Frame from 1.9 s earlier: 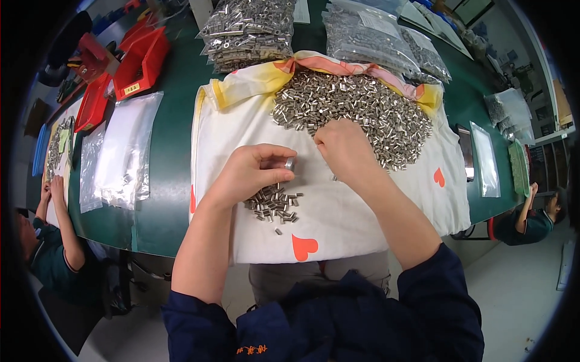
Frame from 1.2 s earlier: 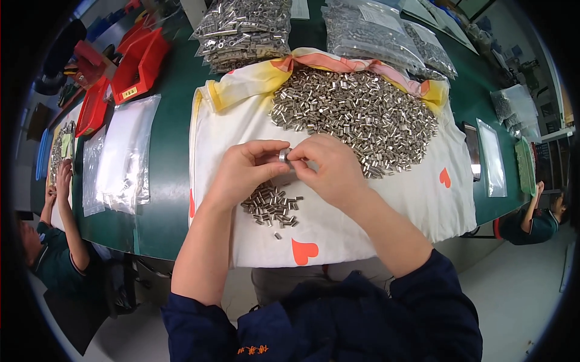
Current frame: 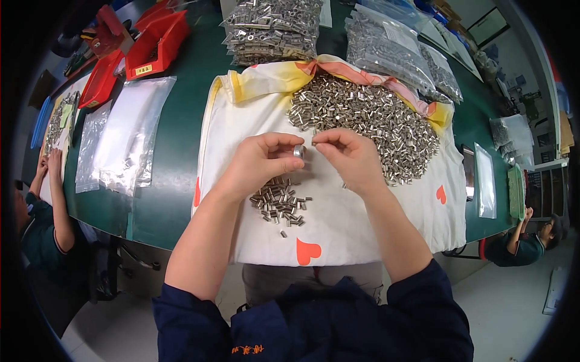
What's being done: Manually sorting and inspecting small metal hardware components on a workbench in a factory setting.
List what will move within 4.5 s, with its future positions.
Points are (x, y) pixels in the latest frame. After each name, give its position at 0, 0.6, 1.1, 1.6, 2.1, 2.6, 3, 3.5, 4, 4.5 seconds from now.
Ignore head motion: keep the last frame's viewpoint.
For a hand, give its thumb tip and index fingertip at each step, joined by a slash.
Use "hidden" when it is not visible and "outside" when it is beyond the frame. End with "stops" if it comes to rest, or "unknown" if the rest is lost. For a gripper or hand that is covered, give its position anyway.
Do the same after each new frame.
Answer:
small metal cylinder: (314, 143) hidden hidden hidden hidden (302, 164) (300, 159) hidden hidden hidden
left hand: (298, 163)/(299, 144) (297, 162)/(297, 144) (298, 163)/(298, 145) (298, 166)/(298, 147) (293, 168)/(295, 148) (295, 172)/(299, 152) (295, 167)/(297, 148) (293, 167)/(293, 146) stops
right hand: (317, 149)/(315, 140) (309, 158)/(311, 156) (310, 159)/(312, 157) (310, 160)/(312, 158) (309, 162)/(309, 159) (307, 166)/(305, 162) (304, 165)/(302, 159) (306, 160)/(304, 156) (304, 165)/(302, 161) (298, 166)/(300, 163)

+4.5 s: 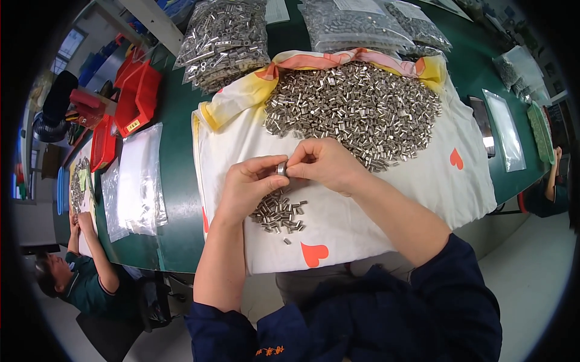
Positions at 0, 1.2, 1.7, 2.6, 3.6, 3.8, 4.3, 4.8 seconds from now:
silver metal ring gauge: (282, 169) (288, 168) (282, 158) (293, 180) (284, 161) (287, 168) (291, 172) (282, 162)
left hand: (285, 179)/(284, 157) (290, 181)/(290, 163) (284, 168)/(283, 148) (292, 191)/(293, 172) (287, 173)/(285, 154) (289, 180)/(289, 160) (292, 185)/(292, 165) (286, 173)/(286, 155)
right hand: (289, 172)/(290, 169) (302, 136)/(303, 132) (295, 162)/(290, 157) (310, 138)/(309, 133) (294, 167)/(293, 160) (298, 168)/(295, 160) (305, 132)/(307, 131) (306, 138)/(302, 135)

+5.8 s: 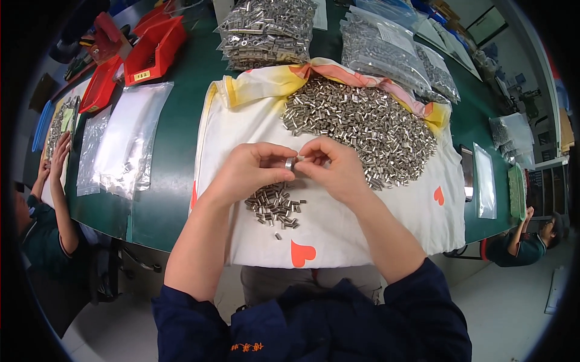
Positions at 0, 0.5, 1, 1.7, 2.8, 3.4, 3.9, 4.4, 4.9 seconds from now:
silver metal ring gauge: (290, 164) (292, 167) (292, 159) (290, 165) (292, 159) (290, 159) (288, 164) (297, 174) (299, 180)
small metal cylinder: hidden hidden hidden (320, 147) hidden (295, 161) hidden hidden hidden
left hand: (291, 175)/(293, 157) (292, 178)/(296, 161) (293, 170)/(294, 151) (291, 175)/(293, 158) (293, 169)/(294, 151) (291, 170)/(293, 151) (289, 173)/(291, 152) (296, 188)/(300, 168) (297, 192)/(300, 172)
right hand: (304, 162)/(302, 155) (319, 156)/(319, 150) (304, 165)/(302, 159) (319, 154)/(320, 147) (306, 164)/(306, 159) (303, 166)/(304, 161) (299, 169)/(300, 162) (298, 134)/(297, 129) (313, 136)/(314, 132)

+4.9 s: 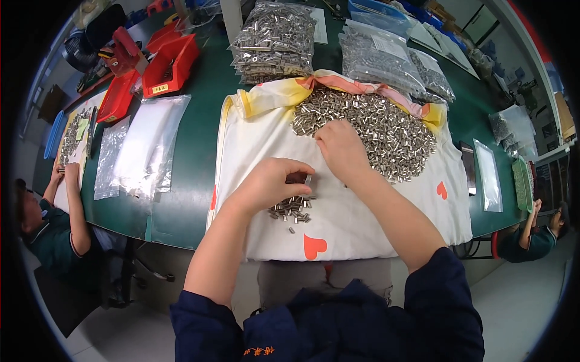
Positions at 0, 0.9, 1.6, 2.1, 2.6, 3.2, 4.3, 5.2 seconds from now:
silver metal ring gauge: (308, 180) (294, 160) (299, 164) (299, 163) (300, 172) (304, 192) (299, 160) (304, 177)
left hand: (307, 191)/(309, 173) (294, 170)/(296, 152) (299, 173)/(301, 156) (299, 171)/(300, 154) (302, 183)/(304, 167) (301, 203)/(305, 187) (300, 169)/(301, 153) (305, 188)/(309, 172)
right hand: (319, 141)/(320, 137) (308, 161)/(304, 156) (310, 167)/(310, 164) (309, 168)/(311, 165) (313, 175)/(311, 165) (340, 130)/(335, 124) (309, 165)/(309, 160) (316, 139)/(318, 137)

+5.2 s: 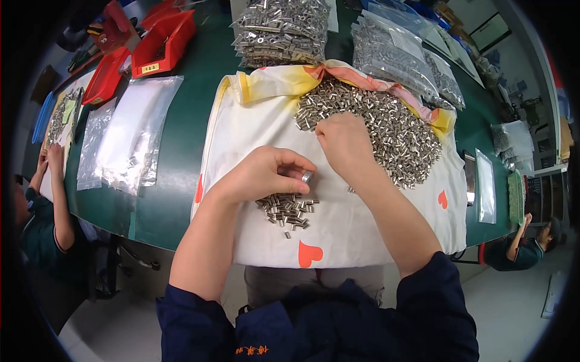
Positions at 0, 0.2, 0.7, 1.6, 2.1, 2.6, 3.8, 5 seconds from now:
silver metal ring gauge: (306, 177) (306, 166) (303, 156) (302, 163) (306, 181) (305, 157) (306, 175) (301, 160)
left hand: (307, 190)/(311, 172) (306, 178)/(309, 160) (303, 168)/(304, 151) (303, 175)/(304, 158) (304, 197)/(309, 179) (305, 172)/(307, 154) (306, 187)/(309, 169) (305, 170)/(304, 152)
right hand: (321, 135)/(323, 133) (323, 140)/(324, 139) (314, 163)/(315, 157) (313, 167)/(314, 162) (303, 126)/(305, 124) (322, 143)/(321, 140) (320, 137)/(319, 136) (313, 165)/(315, 162)

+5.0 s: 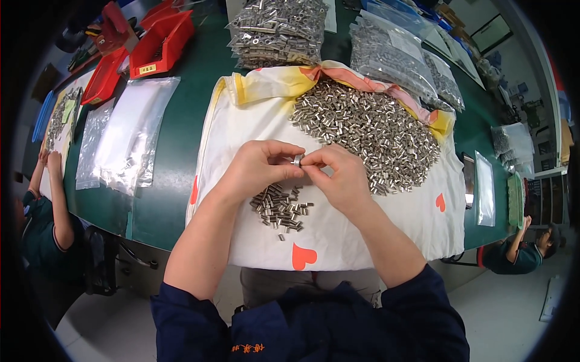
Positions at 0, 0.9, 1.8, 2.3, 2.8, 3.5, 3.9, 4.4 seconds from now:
silver metal ring gauge: (297, 161) (303, 177) (296, 158) (301, 177) (297, 155) (290, 164) (299, 180) (296, 158)
left hand: (300, 171)/(300, 153) (300, 190)/(306, 170) (299, 170)/(301, 153) (300, 189)/(305, 171) (294, 167)/(297, 148) (292, 174)/(296, 153) (298, 193)/(302, 175) (299, 171)/(300, 154)
right hand: (309, 166)/(311, 163) (308, 128)/(313, 127) (309, 167)/(312, 164) (303, 127)/(302, 122) (310, 157)/(308, 151) (303, 170)/(303, 163) (299, 124)/(297, 117) (313, 135)/(310, 130)

